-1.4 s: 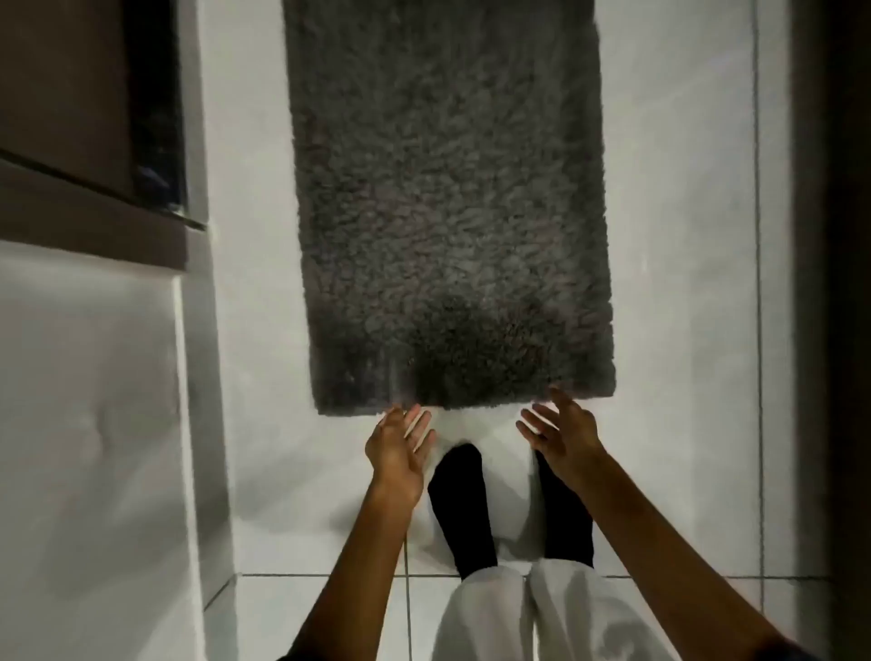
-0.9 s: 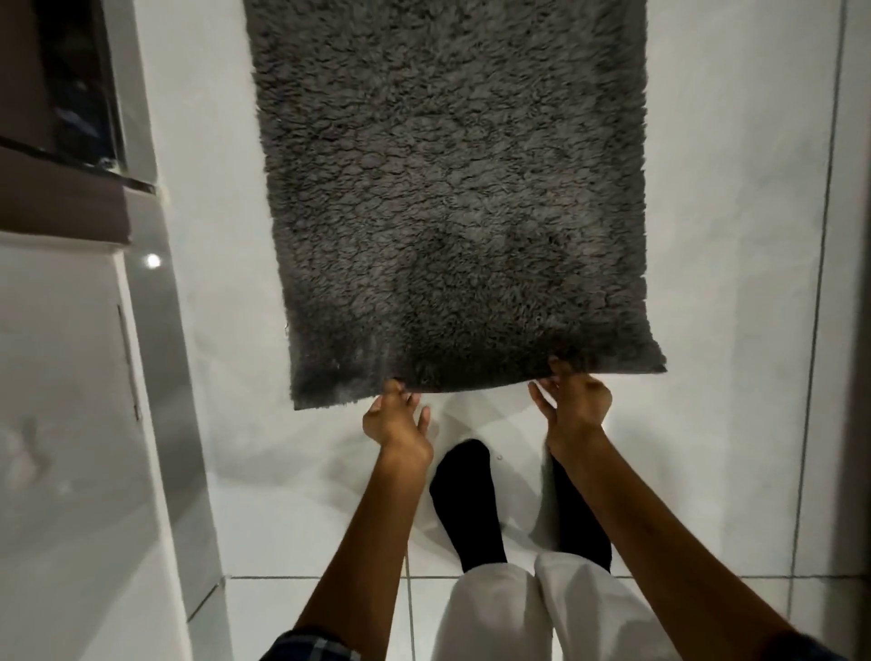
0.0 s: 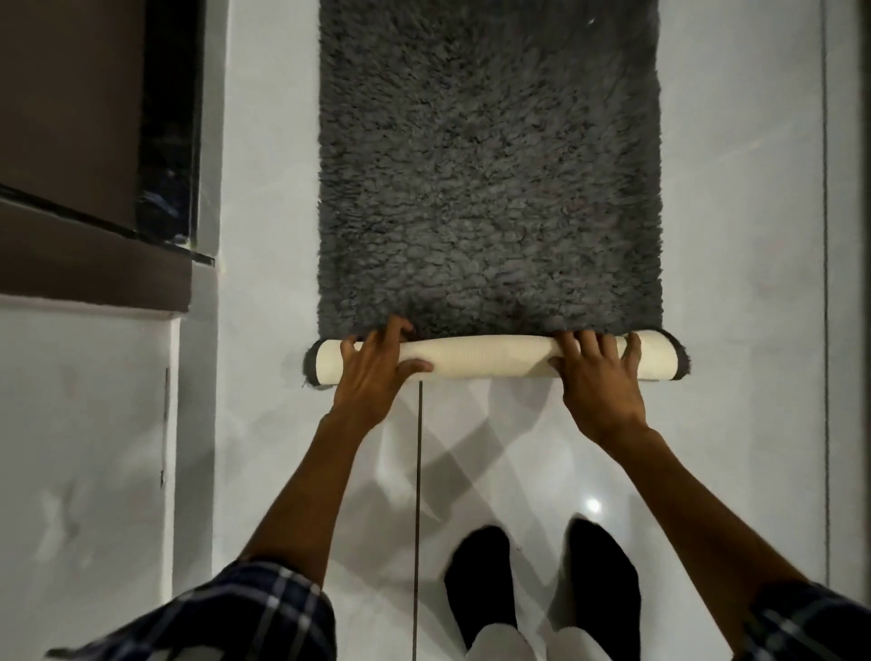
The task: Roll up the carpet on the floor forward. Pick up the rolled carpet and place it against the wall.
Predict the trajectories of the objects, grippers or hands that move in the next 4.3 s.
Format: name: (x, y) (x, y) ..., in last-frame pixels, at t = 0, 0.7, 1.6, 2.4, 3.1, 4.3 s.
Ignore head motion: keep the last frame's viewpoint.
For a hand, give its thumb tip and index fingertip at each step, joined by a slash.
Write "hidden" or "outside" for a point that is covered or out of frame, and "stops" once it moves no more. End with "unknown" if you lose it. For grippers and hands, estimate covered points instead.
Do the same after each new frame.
dark gray shaggy carpet with cream backing: (490, 184) (493, 134) (488, 56) outside outside outside
left hand: (426, 358)/(407, 334) (457, 327)/(425, 272) (469, 185)/(442, 126) (470, 63)/outside outside/(434, 40) outside
right hand: (562, 364)/(568, 337) (515, 287)/(548, 251) (494, 112)/(521, 81) outside outside outside

